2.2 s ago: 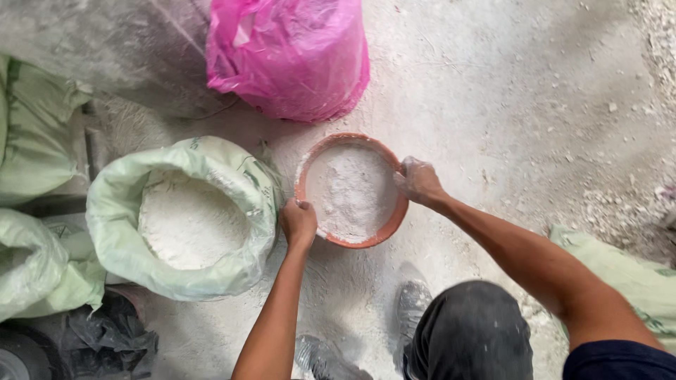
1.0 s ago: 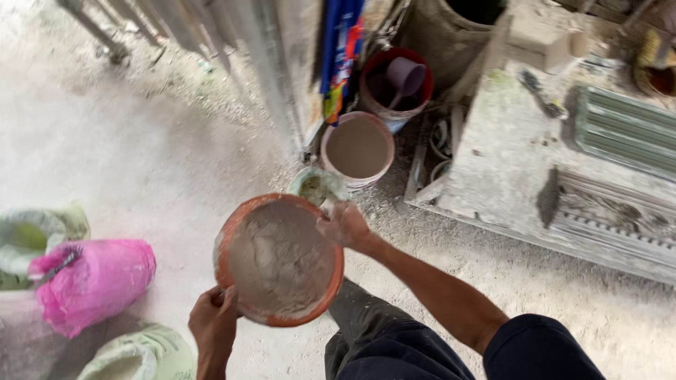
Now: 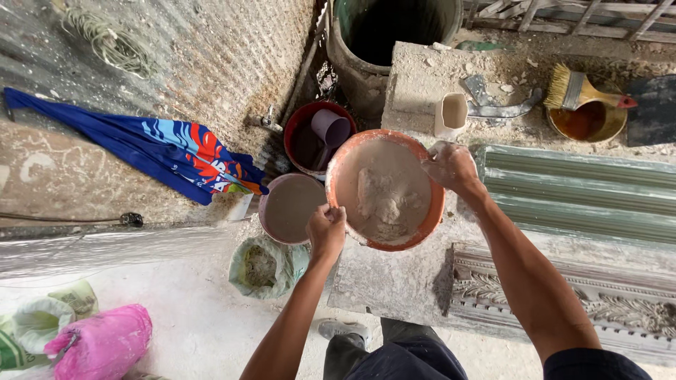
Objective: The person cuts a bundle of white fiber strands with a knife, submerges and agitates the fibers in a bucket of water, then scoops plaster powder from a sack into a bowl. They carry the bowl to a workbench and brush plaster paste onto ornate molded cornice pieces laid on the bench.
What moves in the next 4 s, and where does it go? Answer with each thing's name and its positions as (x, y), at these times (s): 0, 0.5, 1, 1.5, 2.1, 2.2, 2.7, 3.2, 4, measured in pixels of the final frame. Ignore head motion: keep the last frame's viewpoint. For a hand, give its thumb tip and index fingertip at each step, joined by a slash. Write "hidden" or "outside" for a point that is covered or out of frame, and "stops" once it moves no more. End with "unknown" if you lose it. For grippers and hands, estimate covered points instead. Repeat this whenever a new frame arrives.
small white plastic scoop container: (452, 115) (452, 115) (452, 115) (452, 115) (471, 83) (453, 59) (266, 313) (250, 308) (266, 283)
left hand: (342, 208)/(333, 208) (300, 254)/(302, 252) (214, 287)/(219, 265) (185, 277)/(222, 256) (264, 302)/(271, 301) (268, 292)/(268, 290) (272, 337)/(257, 289) (255, 297)/(261, 291) (269, 264)/(271, 269)
right hand: (424, 162)/(431, 159) (356, 156)/(366, 138) (228, 313)/(236, 292) (336, 188)/(337, 176) (446, 87)/(470, 75) (433, 72)/(463, 54) (263, 314)/(271, 293) (258, 287)/(241, 288) (266, 268)/(271, 275)

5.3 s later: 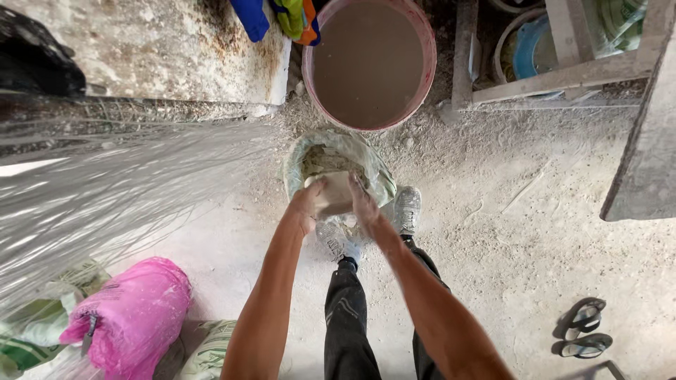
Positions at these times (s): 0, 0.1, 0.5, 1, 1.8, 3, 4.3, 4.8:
small white plastic scoop container: (332, 194) (328, 201) (336, 218) (429, 200) (382, 304) (645, 147) outside outside
left hand: (329, 163)/(330, 174) (321, 169)/(323, 177) (331, 175)/(346, 189) (326, 184)/(318, 189) (367, 260)/(360, 253) (399, 251)/(393, 239) (498, 314)/(501, 312) (589, 239)/(592, 244)
right hand: (354, 155)/(355, 149) (370, 152)/(372, 143) (349, 184)/(344, 182) (435, 189)/(450, 187) (491, 222)/(464, 206) (601, 166)/(592, 169) outside outside

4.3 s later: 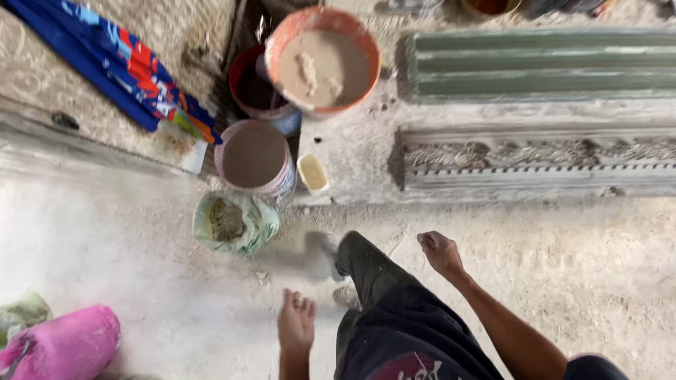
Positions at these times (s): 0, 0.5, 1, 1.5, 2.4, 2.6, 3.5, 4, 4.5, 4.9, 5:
dark flat scraper sheet: (551, 5) (551, 5) outside outside outside stops
translucent plastic oil jug: hidden outside outside outside outside outside (630, 54) (594, 71) (591, 84) (596, 86) (591, 91)
small jug cap: hidden hidden hidden hidden outside outside (576, 37) (526, 61) (524, 69) (522, 77) (520, 79)
left hand: (286, 290)/(291, 291) (326, 238)/(332, 243) (413, 199)/(413, 201) (411, 168)/(409, 172) (474, 114)/(465, 115) (524, 36)/(513, 26) (594, 54)/(565, 43) (526, 87)/(527, 51) (513, 65)/(500, 71) (510, 93)/(499, 93) (512, 93)/(501, 90)
right hand: (419, 236)/(423, 241) (545, 66)/(537, 74) (532, 16)/(533, 20) (657, 18)/(646, 26) outside outside (629, 42)/(614, 34) (578, 60)/(566, 49) (569, 71)/(561, 58) (577, 73)/(569, 59) (574, 77)/(565, 65)

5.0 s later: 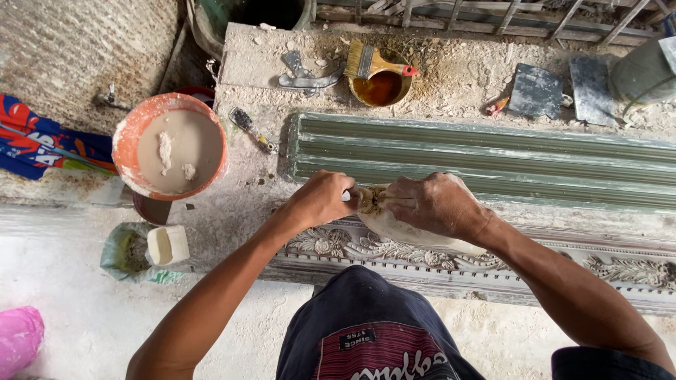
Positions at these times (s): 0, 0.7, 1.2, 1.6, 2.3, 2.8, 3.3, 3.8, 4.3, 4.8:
translucent plastic oil jug: (420, 220) (415, 220) (417, 222) (420, 225) (415, 216) (454, 150) (466, 118) (466, 115) (472, 115) (477, 116)
small jug cap: (354, 197) (350, 209) (353, 213) (352, 219) (344, 204) (312, 223) (300, 243) (297, 240) stops
left hand: (357, 204)/(352, 197) (353, 218)/(349, 210) (355, 222)/(348, 214) (354, 231)/(349, 224) (355, 216)/(357, 201) (330, 220)/(324, 210) (315, 236)/(311, 229) (310, 232)/(306, 226) stops
right hand: (392, 211)/(395, 192) (380, 220)/(381, 203) (379, 224)/(375, 208) (376, 231)/(371, 214) (388, 214)/(385, 205) (428, 108)/(435, 112) (425, 77)/(439, 73) (420, 80)/(436, 73) (422, 84)/(439, 74) (427, 84)/(443, 74)

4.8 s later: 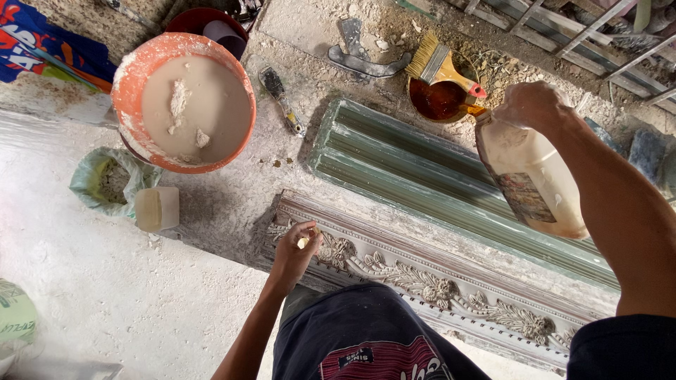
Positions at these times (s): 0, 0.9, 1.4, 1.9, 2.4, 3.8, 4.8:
translucent plastic oil jug: (530, 172) (530, 166) (524, 175) (471, 292) (466, 300) (457, 319) (463, 327)
small jug cap: (303, 242) (305, 241) (340, 208) (421, 236) (432, 252) (410, 271) (405, 290)
left hand: (320, 236)/(315, 224) (321, 234)/(314, 221) (362, 209)/(350, 190) (426, 247)/(429, 226) (416, 265)/(424, 244) (418, 277)/(386, 254) (397, 301)/(388, 269)
right hand: (489, 115)/(510, 109) (499, 103)/(516, 100) (532, 127)/(521, 123) (456, 280)/(467, 262) (451, 295)/(461, 274) (428, 318)/(442, 298) (434, 337)/(443, 310)

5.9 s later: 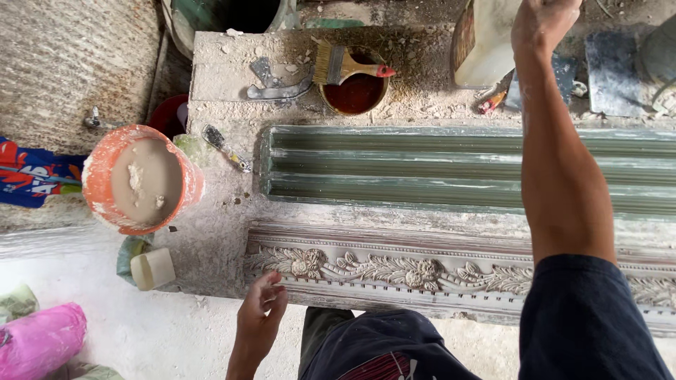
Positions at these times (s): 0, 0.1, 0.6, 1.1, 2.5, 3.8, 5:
dark flat scraper sheet: (555, 81) (555, 81) (555, 81) (555, 81) (594, 103) (411, 65) (411, 65)
translucent plastic oil jug: (479, 57) (484, 39) (479, 47) (482, 50) (473, 47) stops
left hand: (286, 293)/(276, 274) (285, 294)/(276, 276) (317, 267)/(312, 250) (342, 252)/(338, 238) (350, 248)/(346, 237) (325, 238)/(331, 212) (165, 303)/(156, 290)

